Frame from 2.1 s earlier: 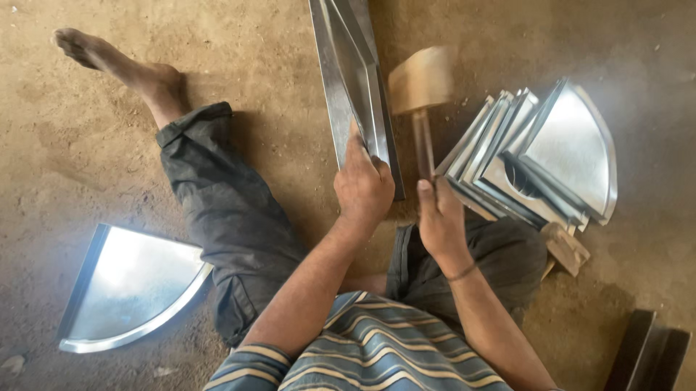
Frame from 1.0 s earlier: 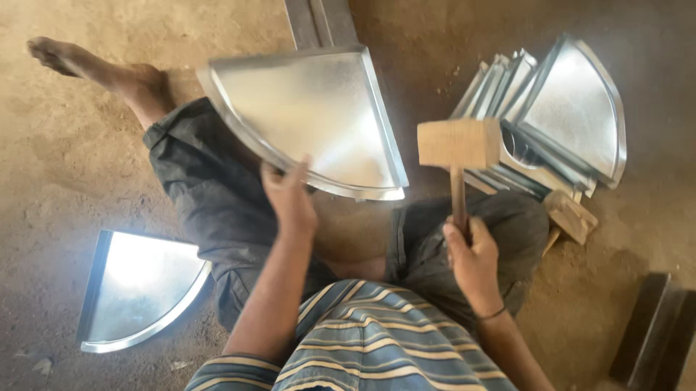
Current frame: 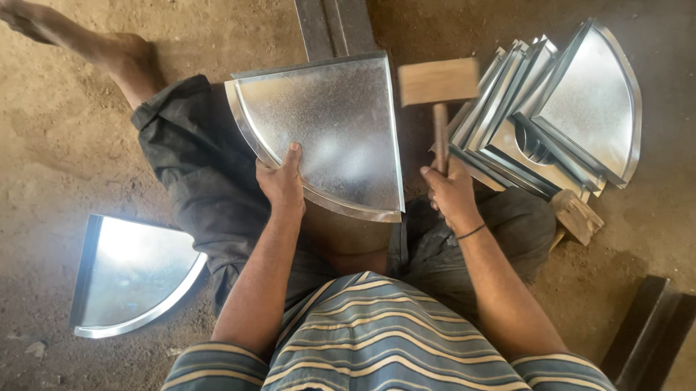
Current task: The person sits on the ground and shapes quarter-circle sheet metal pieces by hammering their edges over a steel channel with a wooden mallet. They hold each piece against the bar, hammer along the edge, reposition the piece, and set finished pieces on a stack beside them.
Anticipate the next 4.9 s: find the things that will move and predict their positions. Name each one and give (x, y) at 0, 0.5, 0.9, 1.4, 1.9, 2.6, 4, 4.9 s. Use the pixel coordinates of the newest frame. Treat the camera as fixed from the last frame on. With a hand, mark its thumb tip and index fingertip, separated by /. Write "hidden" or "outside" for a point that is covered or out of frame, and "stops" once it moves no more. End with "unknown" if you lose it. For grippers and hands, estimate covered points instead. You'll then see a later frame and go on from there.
wooden mallet: (439, 93) (440, 144) (465, 174) (448, 201) (406, 204) (418, 210) stops
quarter-circle sheet metal piece: (323, 130) (330, 133) (332, 129) (334, 129) (72, 216) (123, 286) hidden (101, 308)
quarter-circle sheet metal piece: (594, 100) (594, 100) (594, 100) (594, 100) (594, 100) (591, 102) (565, 130) (417, 101)
left hand: (294, 143)/(279, 142) (295, 143)/(280, 144) (297, 137)/(283, 133) (296, 134)/(280, 132) (36, 288)/(66, 278) (121, 304)/(104, 323) (340, 199)/(314, 178) (295, 176)/(307, 151)
right hand: (421, 168)/(432, 170) (427, 221)/(437, 225) (439, 247)/(445, 251) (437, 275)/(445, 277) (402, 266)/(417, 267) (537, 119)/(560, 103) (527, 151)/(525, 146) (436, 222)/(431, 215)

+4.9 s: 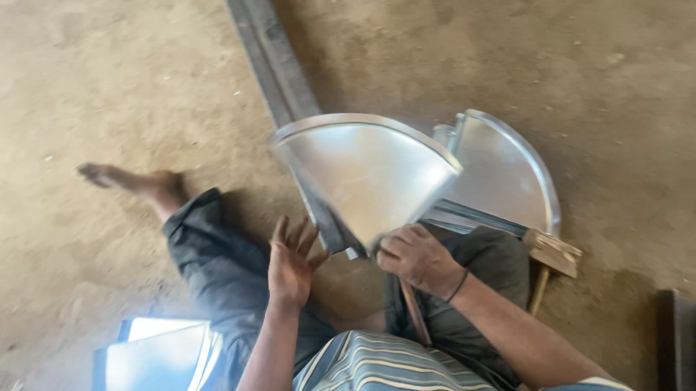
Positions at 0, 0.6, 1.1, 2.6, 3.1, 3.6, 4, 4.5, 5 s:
wooden mallet: (405, 285) (390, 246) (449, 220) (395, 131) (379, 154) (415, 200) (371, 212) (401, 188) (352, 175)
quarter-circle sheet metal piece: (367, 174) (270, 218) (182, 236) (177, 209) (198, 205) (214, 198) (224, 196) (232, 186) (227, 196)
left hand: (276, 241)/(286, 223) (220, 245)/(228, 225) (279, 239)/(233, 217) (282, 219)/(240, 205) (287, 214)/(248, 200) (293, 213)/(255, 198) (296, 210)/(255, 198) (299, 209)/(262, 194) (302, 216)/(264, 202)
right hand: (389, 257)/(384, 252) (394, 285)/(398, 249) (396, 259)/(401, 266) (365, 208)/(365, 213) (387, 239)/(384, 253) (399, 267)/(401, 274) (396, 269)/(402, 275) (398, 258)/(402, 268) (375, 237)/(386, 249)

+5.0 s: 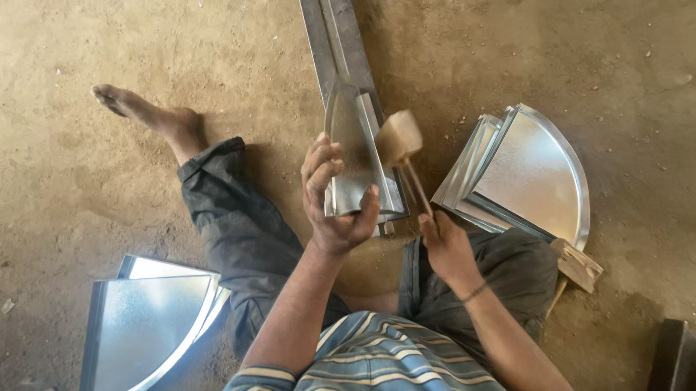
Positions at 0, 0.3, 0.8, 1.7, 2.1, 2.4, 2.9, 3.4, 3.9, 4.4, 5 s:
wooden mallet: (402, 149) (393, 122) (414, 64) (428, 184) (411, 204) (411, 209) (435, 209) (386, 188) (419, 116) (450, 40) (415, 132)
quarter-circle sheet metal piece: (356, 155) (354, 152) (357, 153) (365, 156) (371, 159) (379, 159) (338, 173) (319, 120) (336, 104) (338, 111) (342, 101)
left hand: (369, 187)/(339, 164) (371, 187)/(341, 164) (372, 189)/(346, 163) (378, 192)/(352, 170) (382, 193)/(358, 171) (394, 198)/(365, 168) (297, 156)/(292, 161) (348, 187)/(338, 173) (367, 186)/(353, 158) (364, 188)/(348, 160) (372, 188)/(356, 158)
right hand: (422, 220)/(428, 234) (413, 188)/(418, 203) (407, 148)/(412, 159) (432, 247)/(437, 254) (435, 272)/(443, 277) (436, 275)/(444, 281) (449, 282)/(447, 293) (410, 254)/(418, 262) (435, 209)/(430, 215) (429, 166)/(421, 178) (433, 214)/(430, 222)

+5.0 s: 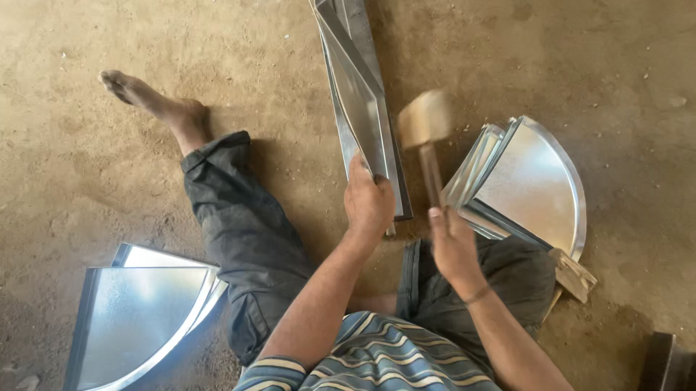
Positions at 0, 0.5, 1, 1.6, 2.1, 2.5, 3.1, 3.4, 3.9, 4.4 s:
wooden mallet: (425, 130) (539, 169) (426, 194) (426, 175) (453, 117) (439, 101) (432, 115) (444, 138) (443, 158) (426, 204)
quarter-circle sheet metal piece: (356, 96) (357, 108) (357, 104) (364, 115) (369, 120) (366, 116) (366, 112) (364, 110) (366, 108) (372, 112)
left hand: (379, 183)/(366, 153) (373, 173)/(356, 144) (372, 174)/(356, 144) (383, 185)/(361, 156) (389, 204)/(376, 170) (387, 202)/(369, 167) (389, 198)/(372, 161) (386, 192)/(368, 163) (383, 173)/(364, 141) (385, 173)/(367, 138)
right hand: (439, 211)/(435, 220) (473, 257)/(458, 260) (444, 273)/(442, 280) (441, 250)/(441, 264) (443, 205)/(433, 216) (427, 182)/(428, 189) (429, 192)/(430, 200) (439, 211)/(440, 212) (448, 246)/(445, 259) (447, 275)/(450, 285)

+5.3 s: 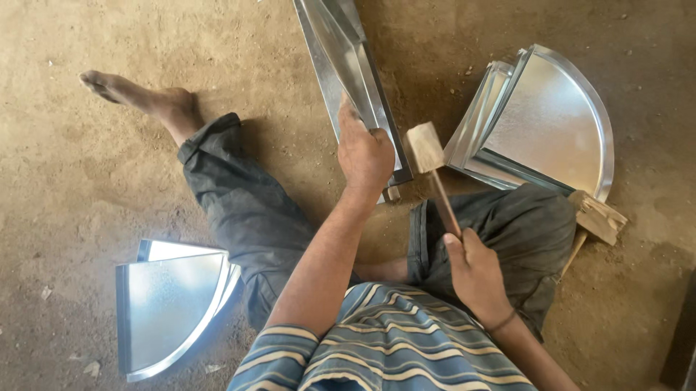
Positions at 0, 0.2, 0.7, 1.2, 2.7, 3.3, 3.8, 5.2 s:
wooden mallet: (428, 159) (421, 171) (481, 130) (435, 104) (497, 124) (534, 152) (458, 193) (528, 160)
quarter-circle sheet metal piece: (346, 65) (343, 62) (348, 155) (344, 147) (348, 127) stops
left hand: (370, 135)/(343, 96) (371, 133)/(341, 97) (305, 157)/(304, 157) (308, 156)/(302, 157) (306, 134)/(296, 131) (307, 125)/(297, 122) (314, 131)/(302, 125) (303, 146)/(295, 157)
right hand: (450, 239)/(457, 250) (450, 242)/(454, 251) (464, 201)/(469, 205) (433, 170)/(443, 170) (457, 198)/(470, 203) (478, 228)/(488, 235) (458, 259)/(469, 263) (476, 234)/(488, 235)

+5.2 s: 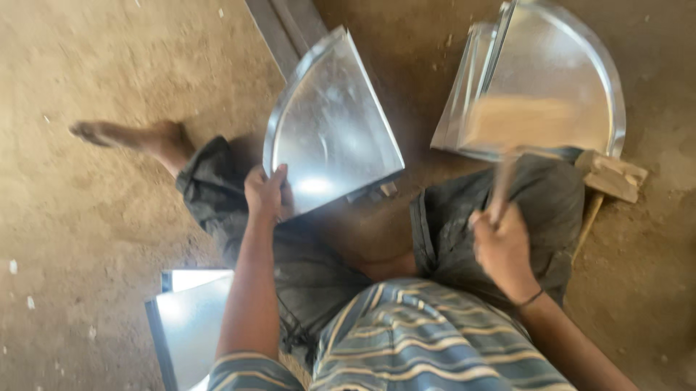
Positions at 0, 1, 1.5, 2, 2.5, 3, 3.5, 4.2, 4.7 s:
wooden mallet: (518, 135) (424, 114) (480, 65) (415, 88) (426, 72) (395, 114) (386, 116) (382, 121) hidden
quarter-circle sheet metal piece: (328, 128) (334, 148) (336, 158) (340, 167) (342, 169) (338, 169) (332, 168) (320, 180) (147, 267)
left hand: (284, 161)/(279, 173) (289, 180)/(282, 193) (290, 193)/(284, 205) (295, 199)/(287, 212) (298, 199)/(289, 211) (293, 192)/(293, 197) (275, 193)/(281, 195) (257, 199)/(273, 206) (149, 324)/(162, 299)
right hand: (473, 221)/(487, 220) (442, 177)/(457, 177) (440, 154)/(450, 159) (421, 154)/(429, 155) (417, 148)/(426, 148) (399, 163)/(409, 157) (387, 166)/(396, 160) (384, 163)/(391, 157) unknown

